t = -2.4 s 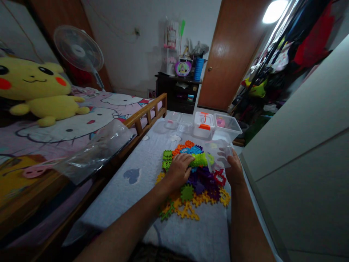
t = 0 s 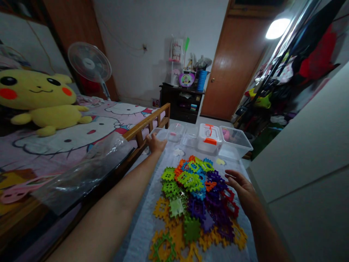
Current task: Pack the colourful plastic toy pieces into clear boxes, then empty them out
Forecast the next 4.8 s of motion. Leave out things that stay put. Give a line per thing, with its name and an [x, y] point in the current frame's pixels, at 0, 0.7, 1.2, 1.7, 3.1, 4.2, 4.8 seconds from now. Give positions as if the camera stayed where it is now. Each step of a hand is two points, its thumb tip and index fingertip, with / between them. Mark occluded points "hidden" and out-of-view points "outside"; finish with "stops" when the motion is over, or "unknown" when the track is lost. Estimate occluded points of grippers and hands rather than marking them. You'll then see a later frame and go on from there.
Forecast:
pile of colourful toy pieces: [196, 205] [196, 205] [194, 207] [193, 211] [193, 213] [190, 214] [192, 212]
left hand: [165, 140]/[157, 134] [166, 140]/[155, 131] [194, 159]/[192, 158] [195, 181]/[197, 164] [178, 211]/[171, 168] [192, 187]/[193, 162] [172, 192]/[176, 182]
right hand: [228, 177]/[226, 172] [221, 178]/[220, 175] [203, 162]/[206, 159] [198, 180]/[198, 167] [215, 189]/[214, 180] [195, 181]/[198, 164] [209, 176]/[209, 181]

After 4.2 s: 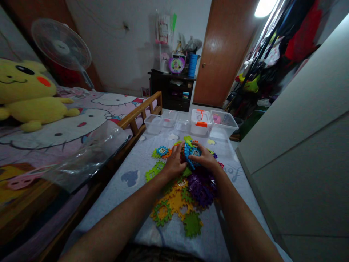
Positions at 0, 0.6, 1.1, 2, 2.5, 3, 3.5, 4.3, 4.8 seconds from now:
pile of colourful toy pieces: [185, 182] [188, 180] [182, 182] [183, 183] [187, 182] [189, 184] [189, 182] [187, 174] [188, 174]
left hand: [186, 162]/[186, 142] [170, 166]/[172, 159] [168, 196]/[167, 166] [169, 188]/[165, 161] [173, 216]/[174, 179] [177, 191]/[178, 166] [173, 172]/[172, 155] [190, 218]/[197, 186] [190, 189]/[194, 169]
right hand: [189, 157]/[191, 144] [200, 152]/[201, 156] [180, 154]/[186, 142] [183, 163]/[182, 153] [199, 185]/[200, 157] [188, 176]/[184, 155] [204, 187]/[206, 162] [203, 205]/[200, 171] [198, 189]/[197, 164]

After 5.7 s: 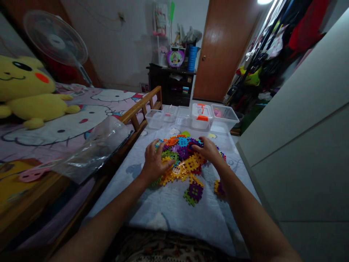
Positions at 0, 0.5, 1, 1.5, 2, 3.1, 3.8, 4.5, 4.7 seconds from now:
pile of colourful toy pieces: [183, 162] [182, 160] [184, 163] [184, 164] [182, 165] [181, 169] [185, 171] stops
left hand: [173, 160]/[167, 144] [184, 171]/[189, 164] [187, 171]/[184, 170] [181, 147]/[181, 141] [168, 144]/[164, 138] [162, 148]/[159, 143] [155, 177]/[152, 157] [167, 183]/[164, 158] [167, 182]/[163, 157]
right hand: [193, 146]/[198, 139] [188, 137]/[192, 137] [188, 146]/[187, 146] [195, 152]/[190, 152] [181, 153]/[179, 141] [173, 149]/[174, 141] [202, 146]/[199, 142] [189, 152]/[189, 146] [185, 155]/[183, 148]

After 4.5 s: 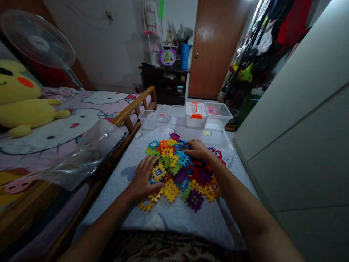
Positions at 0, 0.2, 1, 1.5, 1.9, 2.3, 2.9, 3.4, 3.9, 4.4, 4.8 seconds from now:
pile of colourful toy pieces: [181, 170] [180, 171] [183, 170] [182, 170] [181, 171] [182, 174] [182, 178] [179, 178] stops
purple square toy piece: hidden hidden hidden hidden hidden hidden hidden hidden hidden [207, 153] [217, 154]
left hand: [163, 183]/[159, 159] [163, 182]/[158, 158] [163, 192]/[159, 163] [162, 187]/[156, 163] [159, 168]/[157, 153] [182, 137]/[181, 135] [182, 155]/[187, 145] [157, 157]/[155, 146] [156, 150]/[156, 148] [152, 153]/[152, 151] [152, 152]/[152, 149]
right hand: [184, 151]/[185, 145] [180, 155]/[178, 147] [207, 157]/[206, 153] [216, 159]/[212, 155] [207, 166]/[204, 162] [215, 165]/[212, 161] [212, 155]/[209, 152] [207, 156]/[204, 150] [205, 162]/[202, 156] [211, 152]/[209, 155] [220, 151]/[220, 152]

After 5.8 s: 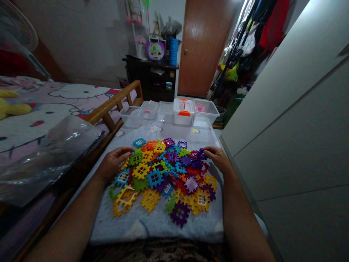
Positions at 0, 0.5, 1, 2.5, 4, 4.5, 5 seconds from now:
purple square toy piece: [203, 154] [205, 152] [205, 151] [208, 143] stops
red square frame toy piece: [195, 155] [195, 155] [195, 155] [195, 155] [195, 155] [196, 154] [198, 146]
right hand: [204, 151]/[203, 151] [205, 149]/[205, 145] [209, 157]/[203, 146] [206, 145]/[209, 137] [194, 147]/[189, 141] [195, 160]/[193, 153] [197, 148]/[196, 143]

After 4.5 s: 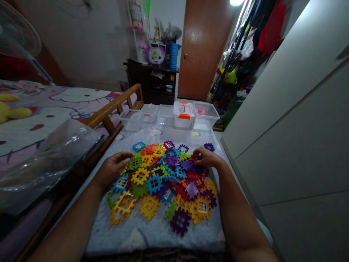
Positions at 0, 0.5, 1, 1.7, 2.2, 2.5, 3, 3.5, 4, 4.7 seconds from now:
red square frame toy piece: [196, 157] [198, 150] [194, 149] [194, 149] [194, 149] [194, 149] [194, 149] [194, 149] [194, 149] [196, 147]
red square frame toy piece: [204, 172] [204, 172] [204, 172] [205, 170] [205, 168] [204, 162] [200, 159] [202, 154] [196, 149] [197, 146]
right hand: [196, 164]/[193, 157] [198, 152]/[196, 147] [200, 149]/[197, 144] [194, 161]/[190, 160] [206, 169]/[204, 169] [208, 161]/[208, 159] [201, 160]/[202, 154] [199, 159]/[200, 151] [194, 153]/[196, 145] [198, 152]/[196, 143]

